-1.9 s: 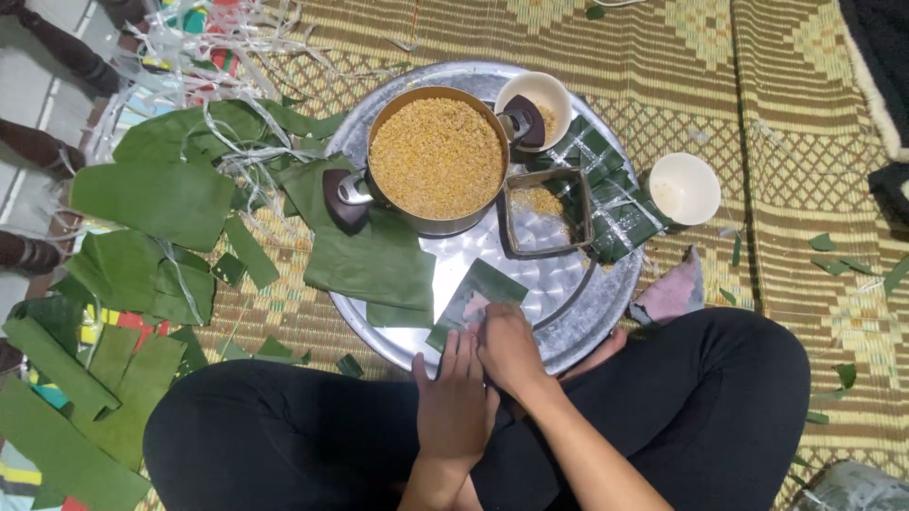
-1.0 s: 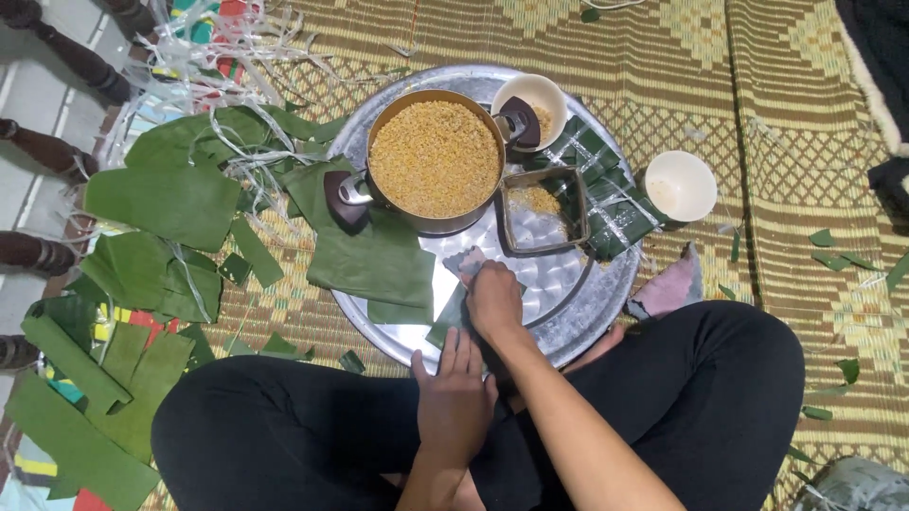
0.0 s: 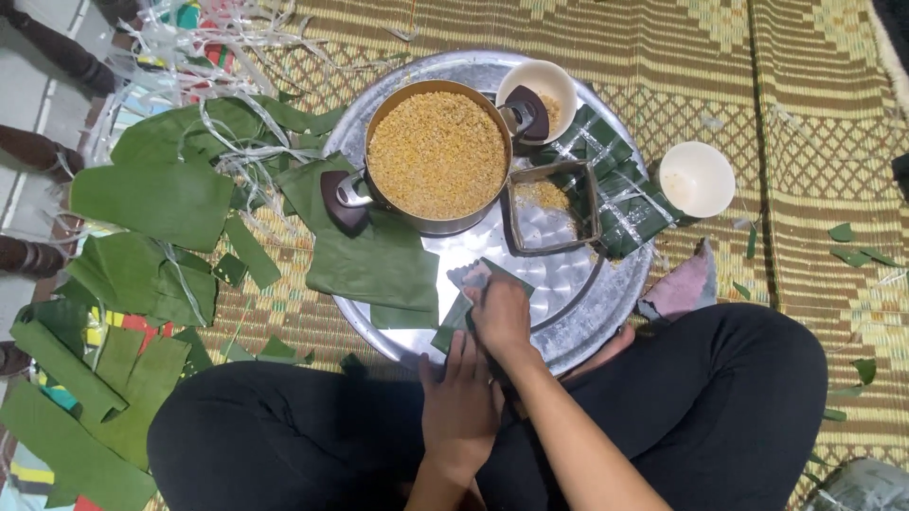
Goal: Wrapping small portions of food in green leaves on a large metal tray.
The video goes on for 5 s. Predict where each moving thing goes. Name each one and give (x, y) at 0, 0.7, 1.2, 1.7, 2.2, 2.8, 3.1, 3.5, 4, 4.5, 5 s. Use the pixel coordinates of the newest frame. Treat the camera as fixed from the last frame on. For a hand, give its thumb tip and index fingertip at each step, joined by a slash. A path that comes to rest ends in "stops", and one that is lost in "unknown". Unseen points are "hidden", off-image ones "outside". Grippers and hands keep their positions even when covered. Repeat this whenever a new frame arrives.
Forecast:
pink and grey wiping cloth: (472, 278) (470, 263) (504, 299) (589, 337) (591, 331) (572, 312) (488, 305) (496, 261) stops
rectangular banana leaf piece: (470, 305) (465, 306) (474, 278) (485, 339) (533, 269) (505, 302) (502, 285) (487, 302) stops
left hand: (496, 385)/(479, 339) (494, 379)/(477, 337) (492, 372)/(486, 354) (469, 355)/(464, 333) (513, 298)/(498, 267) (517, 378)/(502, 338) (520, 386)/(499, 342) stops
right hand: (472, 290)/(487, 295) (476, 277)/(487, 273) (550, 292)/(508, 285) (607, 342)/(592, 312) (600, 329)/(590, 298) (572, 313)/(576, 292) (497, 328)/(499, 313) (514, 283)/(513, 268) (505, 290)/(508, 279) (506, 276)/(516, 267) (510, 278)/(520, 270)

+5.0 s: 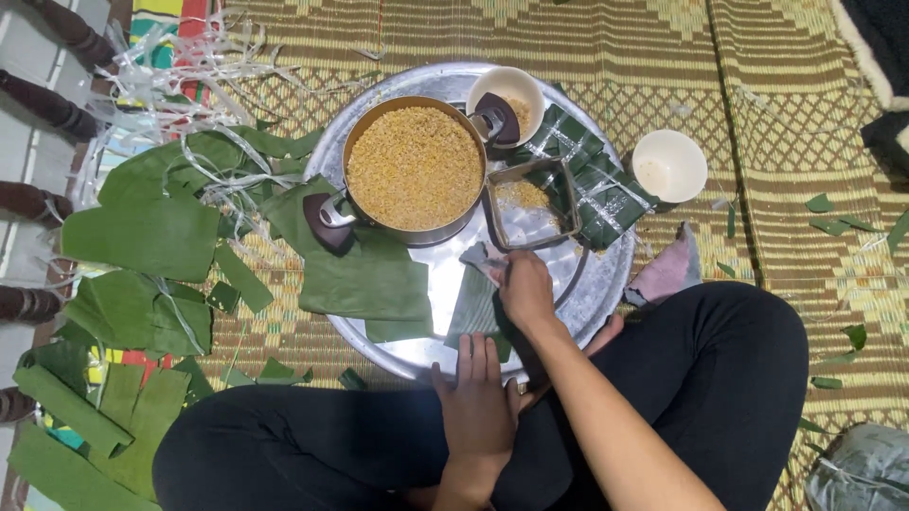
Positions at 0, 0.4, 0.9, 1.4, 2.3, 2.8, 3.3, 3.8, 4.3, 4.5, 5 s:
pink and grey wiping cloth: (484, 260) (467, 283) (454, 281) (478, 293) (483, 271) (479, 267) (474, 265) (474, 280) (481, 300) (473, 275) (463, 271)
rectangular banana leaf piece: (479, 304) (480, 300) (474, 299) (482, 294) (477, 307) (472, 310) (472, 305) (479, 305) (493, 292) (480, 302) (469, 303)
left hand: (514, 385)/(487, 344) (514, 389)/(489, 343) (510, 386)/(491, 344) (510, 380)/(484, 339) (494, 374)/(487, 343) (493, 373)/(485, 343) (497, 371)/(485, 342) (498, 375)/(491, 346) (500, 373)/(493, 340) (494, 367)/(489, 343) (488, 366)/(481, 340)
right hand: (499, 277)/(508, 268) (482, 298)/(489, 289) (470, 297)/(477, 287) (494, 310)/(503, 300) (496, 295)/(508, 286) (492, 291)/(501, 284) (488, 287)/(498, 278) (484, 296)/(494, 286) (496, 318)/(500, 311) (485, 293)/(495, 288) (473, 288)/(482, 283)

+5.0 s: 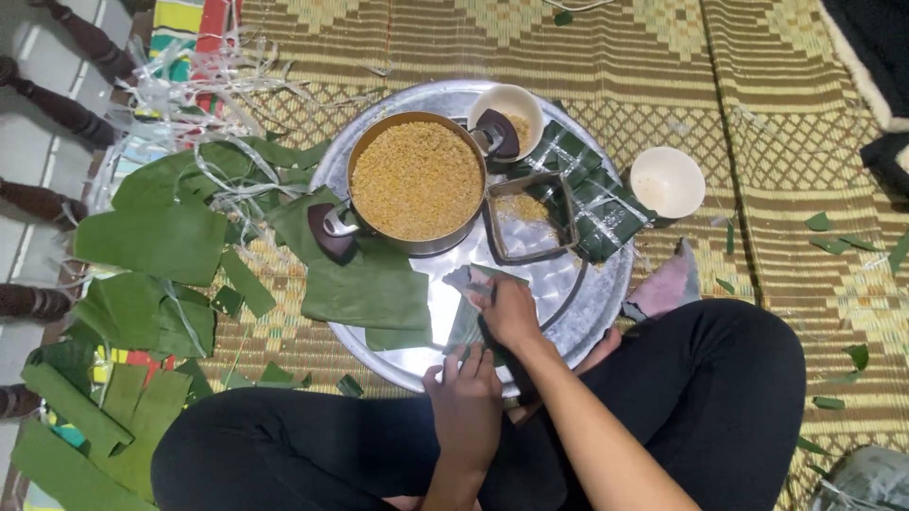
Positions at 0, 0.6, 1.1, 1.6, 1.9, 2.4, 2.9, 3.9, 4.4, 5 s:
pink and grey wiping cloth: (470, 284) (468, 277) (470, 298) (473, 313) (475, 276) (473, 301) (468, 317) (491, 320) stops
right hand: (480, 300)/(489, 296) (478, 294)/(491, 291) (485, 315)/(494, 306) (487, 327)/(495, 319) (485, 292)/(499, 283) (485, 320)/(498, 313) (488, 339)/(493, 324) unknown

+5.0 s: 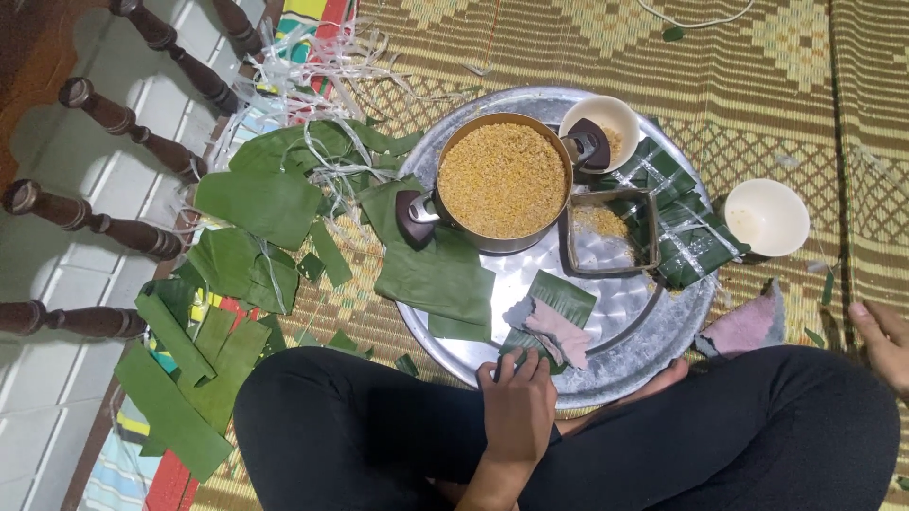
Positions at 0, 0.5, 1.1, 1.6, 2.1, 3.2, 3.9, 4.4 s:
pink and grey wiping cloth: (551, 329) (551, 329) (529, 315) (541, 321) (578, 268) (533, 308) (545, 294) (547, 266)
rectangular banana leaf piece: (550, 317) (552, 316) (544, 310) (537, 312) (530, 341) (525, 306) (532, 306) (534, 315)
left hand: (551, 385)/(543, 361) (551, 382)/(546, 360) (547, 384)/(541, 360) (546, 382)/(539, 359) (522, 352)/(516, 336) (545, 383)/(530, 344) (547, 379)/(535, 344) (553, 380)/(544, 346)
right hand: (859, 307)/(861, 302) (786, 263)/(798, 263) (551, 349)/(539, 328) (536, 341)/(548, 338) (568, 279)/(574, 276) (552, 326)/(547, 316) (547, 313)/(553, 308) (554, 283)/(563, 275)

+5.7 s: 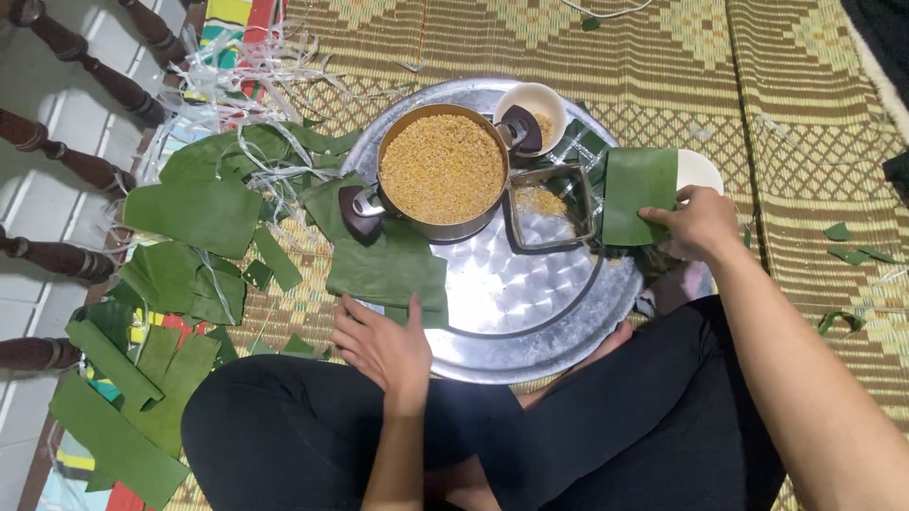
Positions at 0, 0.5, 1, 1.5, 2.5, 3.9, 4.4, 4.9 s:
pink and grey wiping cloth: (679, 250) (686, 252) (731, 222) (645, 227) (496, 319) (469, 312) (463, 302) (498, 310)
rectangular banana leaf piece: (386, 274) (380, 280) (387, 292) (489, 338) (496, 326) stops
left hand: (415, 300)/(343, 298) (386, 301)/(336, 294) (377, 301)/(357, 296) (491, 334)/(461, 276) (533, 390)/(509, 346) (522, 398)/(518, 372) (521, 398)/(514, 378) (526, 399)/(520, 361)
right hand: (643, 219)/(676, 211) (659, 216)/(684, 206) (725, 196)/(748, 186) (631, 235)/(668, 186) (506, 339)/(505, 320) (485, 318)/(485, 308) (482, 311)/(483, 300) (520, 317)/(519, 310)

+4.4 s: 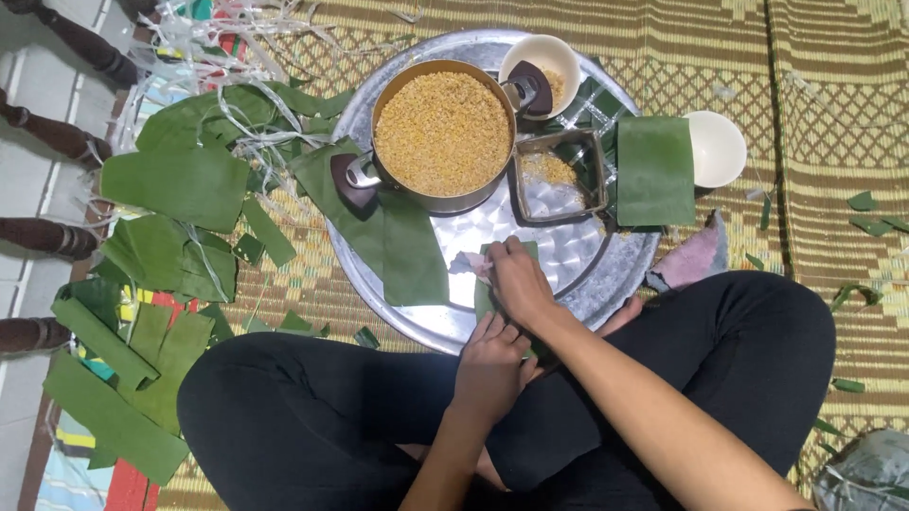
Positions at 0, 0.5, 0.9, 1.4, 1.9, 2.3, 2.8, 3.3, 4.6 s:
pink and grey wiping cloth: (473, 264) (508, 272) (515, 271) (517, 237) (514, 237) (567, 282) (579, 290) (581, 285) (526, 264)
rectangular banana leaf piece: (504, 297) (507, 295) (507, 294) (513, 294) (514, 293) (503, 288) (517, 289) (510, 289) (498, 279)
left hand: (532, 360)/(525, 341) (537, 361)/(531, 324) (536, 358)/(531, 326) (544, 354)/(533, 321) (544, 355)/(537, 321) (560, 339)/(524, 297) (504, 275)/(483, 224) (486, 295)/(471, 287) (533, 338)/(507, 298)
right hand: (493, 273)/(494, 262) (530, 280)/(529, 272) (529, 283)/(529, 275) (532, 251)/(544, 247) (528, 249)/(536, 246) (584, 270)/(579, 273) (580, 273)/(574, 249) (605, 237)/(581, 249) (541, 276)/(537, 264)

